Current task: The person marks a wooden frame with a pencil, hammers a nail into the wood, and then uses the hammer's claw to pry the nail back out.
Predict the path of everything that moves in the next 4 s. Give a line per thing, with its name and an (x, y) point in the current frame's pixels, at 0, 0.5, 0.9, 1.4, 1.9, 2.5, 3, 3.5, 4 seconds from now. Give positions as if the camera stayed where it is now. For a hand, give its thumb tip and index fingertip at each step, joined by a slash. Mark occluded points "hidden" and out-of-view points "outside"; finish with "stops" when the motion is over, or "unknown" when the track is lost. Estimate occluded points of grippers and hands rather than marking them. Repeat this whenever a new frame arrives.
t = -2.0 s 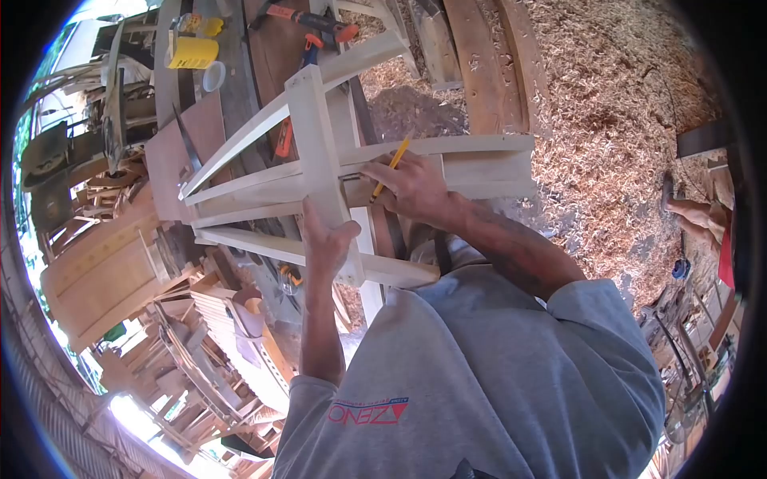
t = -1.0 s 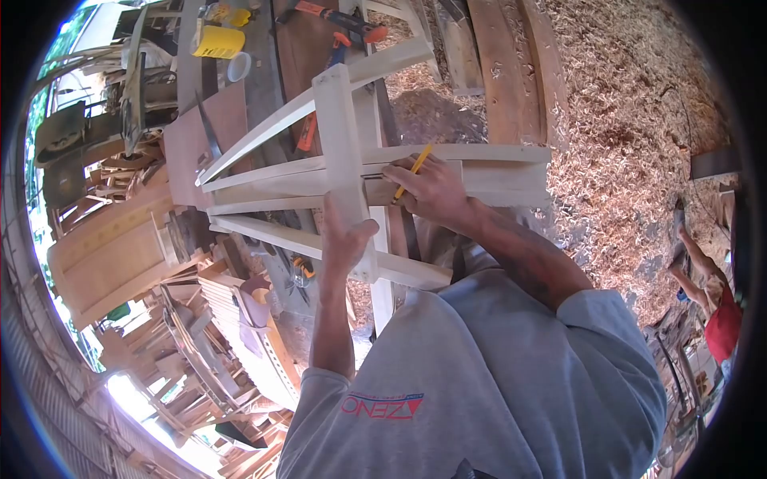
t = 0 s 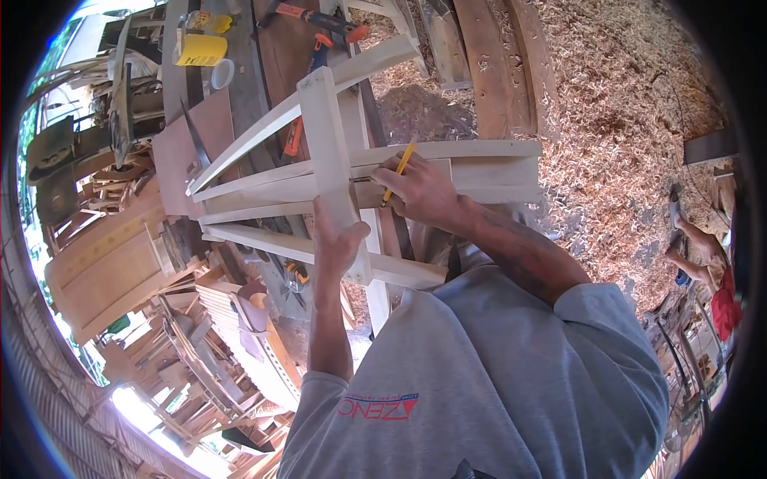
yellow pencil: (399, 171) (396, 176) (393, 168) (389, 182) (386, 178) (386, 180) (388, 184) (401, 170) (314, 29)
left hand: (362, 221)/(339, 192) (364, 221)/(340, 192) (363, 221)/(338, 190) (362, 220)/(337, 192) (360, 207)/(331, 173) (353, 200)/(340, 159) (346, 197)/(352, 167) (361, 193)/(357, 177) (368, 198)/(364, 180)
right hand: (394, 190)/(376, 172) (394, 192)/(378, 178) (388, 190)/(375, 172) (386, 192)/(376, 174) (380, 192)/(373, 173) (386, 190)/(369, 173) (386, 197)/(371, 179) (388, 184)/(377, 170) (303, 33)/(308, 12)

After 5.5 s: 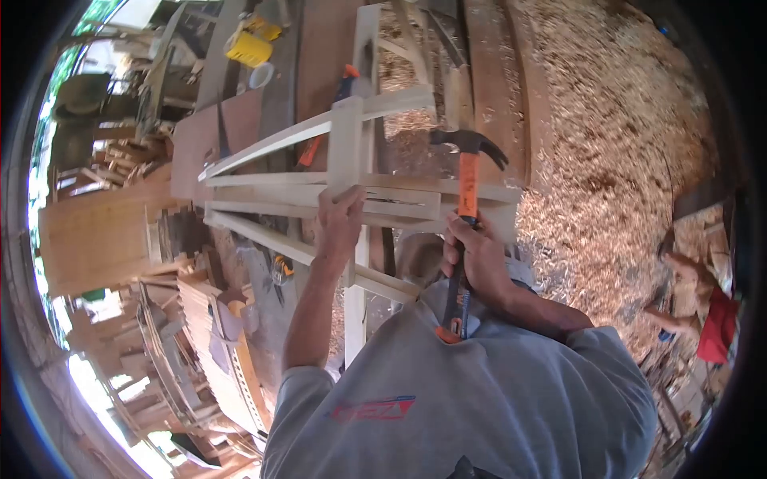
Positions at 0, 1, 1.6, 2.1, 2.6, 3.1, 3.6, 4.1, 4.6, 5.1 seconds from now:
claw hammer with orange and black handle: (467, 216) (485, 184) (454, 157) (425, 156) (421, 149) (367, 95) (368, 154) (373, 149) (387, 152) (392, 169)
yellow pencil: hidden (497, 164) (436, 131) (423, 128) (409, 124) (387, 88) (379, 157) (385, 152) (399, 160) (408, 176)
long thin metal nail: (379, 200) (380, 200) (388, 201) (379, 201) (379, 201) (383, 199) (346, 189) (357, 187) (366, 196) (374, 204)
left hand: (362, 196)/(361, 186) (368, 204)/(368, 192) (370, 207)/(370, 197) (369, 206)/(369, 197) (368, 207)/(369, 196) (370, 206)/(370, 194) (336, 198)/(334, 193) (342, 193)/(331, 188) (365, 187)/(358, 182) (371, 211)/(380, 221)
right hand: (454, 213)/(454, 220) (485, 192)/(476, 161) (456, 152)/(436, 120) (426, 142)/(412, 122) (418, 133)/(402, 117) (365, 106)/(381, 93) (364, 190)/(365, 168) (365, 178)/(366, 165) (368, 179)/(376, 171) (379, 195)/(382, 186)

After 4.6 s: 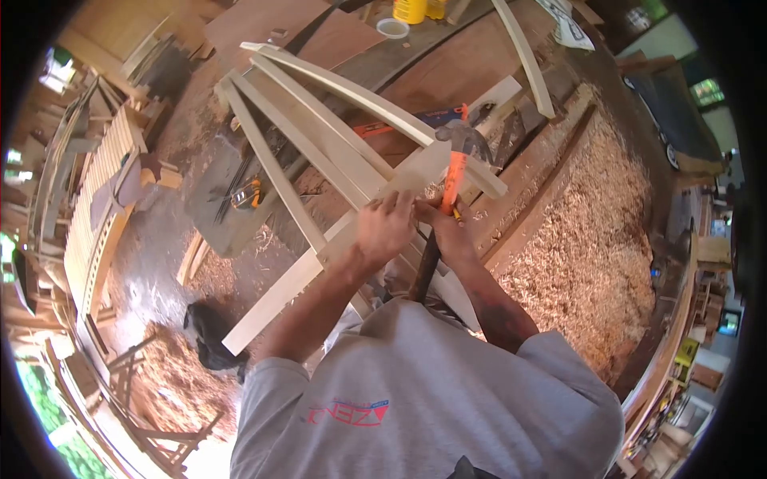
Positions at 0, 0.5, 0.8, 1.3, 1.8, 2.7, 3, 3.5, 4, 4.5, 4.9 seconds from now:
claw hammer with orange and black handle: (451, 198) (443, 212) (437, 216) (432, 217) (436, 216) (434, 210) (434, 210) (436, 208) (442, 208) (436, 210) (433, 203)
yellow pencil: (457, 213) (452, 231) (444, 234) (435, 236) (441, 236) (436, 233) (436, 234) (437, 232) (440, 232) (436, 232) (433, 223)
left hand: (413, 206)/(414, 198) (406, 231)/(402, 243) (412, 223)/(411, 235) (406, 225)/(409, 237) (393, 227)/(400, 233) (386, 216)/(379, 183) (387, 216)/(380, 182) (389, 216)/(379, 183) (386, 218)/(380, 178) (384, 219)/(416, 180) (394, 207)/(406, 196)
right hand: (420, 202)/(430, 202) (417, 223)/(424, 218) (412, 221)/(420, 216) (409, 220)/(418, 219) (413, 221)/(424, 220) (415, 224)/(424, 219) (418, 225)/(426, 218) (422, 223)/(429, 216) (424, 219)/(432, 214) (422, 220)/(431, 213) (421, 212)/(431, 205)

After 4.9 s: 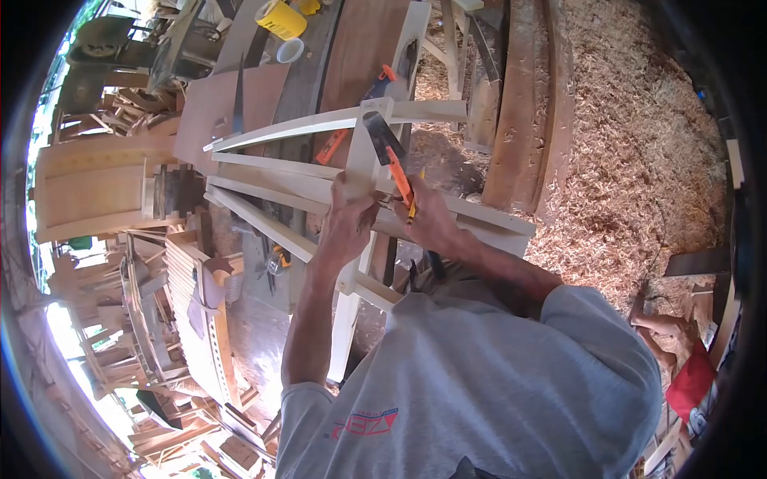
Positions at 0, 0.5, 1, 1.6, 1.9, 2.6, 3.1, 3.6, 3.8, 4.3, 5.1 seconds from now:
claw hammer with orange and black handle: (403, 183) (458, 181) (440, 281) (422, 280) (430, 275) (416, 197) (417, 196) (414, 193) stops
yellow pencil: (415, 201) (461, 202) hidden hidden hidden (422, 204) (426, 204) (424, 209) (417, 214) stops
long thin metal nail: (383, 204) (392, 207) (400, 210) (392, 210) (394, 210) (386, 201) (389, 197) (385, 194) (384, 195) (383, 199) (381, 204)
left hand: (372, 209)/(376, 194) (376, 202)/(381, 197) (381, 198)/(383, 189) (381, 199)/(380, 189) (380, 198)/(381, 188) (378, 200)/(379, 191) (377, 207)/(350, 164) (380, 204)/(354, 174) (379, 204)/(351, 175) (380, 204)/(351, 175) (379, 207)/(358, 193)
right hand: (395, 199)/(403, 186) (429, 180)/(435, 180) (462, 233)/(440, 264) (441, 232)/(422, 269) (458, 230)/(439, 266) (391, 196)/(403, 196) (394, 204)/(403, 201) (395, 203)/(400, 198) (392, 208)/(396, 203) (391, 205)/(398, 202) (393, 204)/(402, 201)

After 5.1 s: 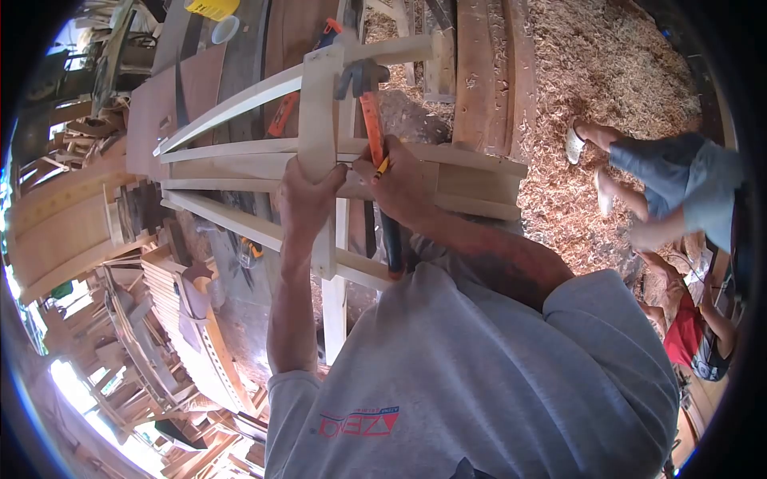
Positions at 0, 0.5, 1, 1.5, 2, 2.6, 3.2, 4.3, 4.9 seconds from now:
claw hammer with orange and black handle: (376, 150) (379, 149) (389, 144) (391, 146) (445, 149) outside (499, 20) outside outside
yellow pencil: (383, 166) (386, 168) (397, 158) (397, 168) (464, 160) (496, 85) outside hidden hidden
long thin metal nail: (345, 163) (346, 161) (347, 159) (351, 158) (389, 173) hidden hidden hidden (287, 10)
left hand: (344, 166)/(318, 157) (345, 165)/(317, 161) (344, 162)/(291, 135) (341, 162)/(304, 146) (342, 162)/(312, 157) (357, 154)/(337, 158) (349, 167)/(323, 172) (249, 214)/(243, 215) (272, 244)/(261, 242)
right hand: (359, 160)/(369, 156) (360, 167)/(368, 156) (359, 158)/(370, 144) (361, 161)/(370, 146) (414, 152)/(420, 142) unknown

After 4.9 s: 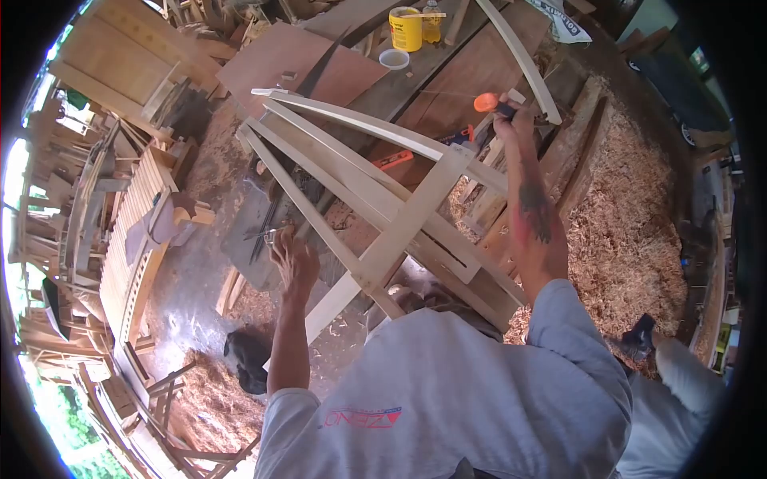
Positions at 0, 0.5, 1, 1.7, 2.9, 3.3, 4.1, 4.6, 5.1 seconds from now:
claw hammer with orange and black handle: (503, 111) (492, 133) (503, 144) (562, 242) (502, 388) (504, 388) (544, 368) (531, 356) (525, 356)
yellow pencil: hidden hidden hidden hidden (499, 398) (499, 398) (543, 387) (531, 378) (529, 378)
long thin metal nail: (453, 95) (466, 115) (469, 113) hidden (509, 278) (505, 278) (493, 272) stops
left hand: (306, 244)/(298, 235) (293, 307)/(290, 302) (317, 258)/(315, 252) (362, 262)/(365, 229) (494, 269)/(486, 265) (492, 268)/(482, 264) (483, 260)/(476, 263) (483, 260)/(475, 262) (483, 260)/(470, 262)
right hand: (509, 96)/(507, 92) (483, 110)/(481, 115) (487, 130)/(490, 137) (552, 227)/(556, 230) (496, 382)/(496, 381) (503, 378)/(501, 375) (547, 364)/(540, 359) (529, 357)/(519, 355) (526, 352)/(516, 351)

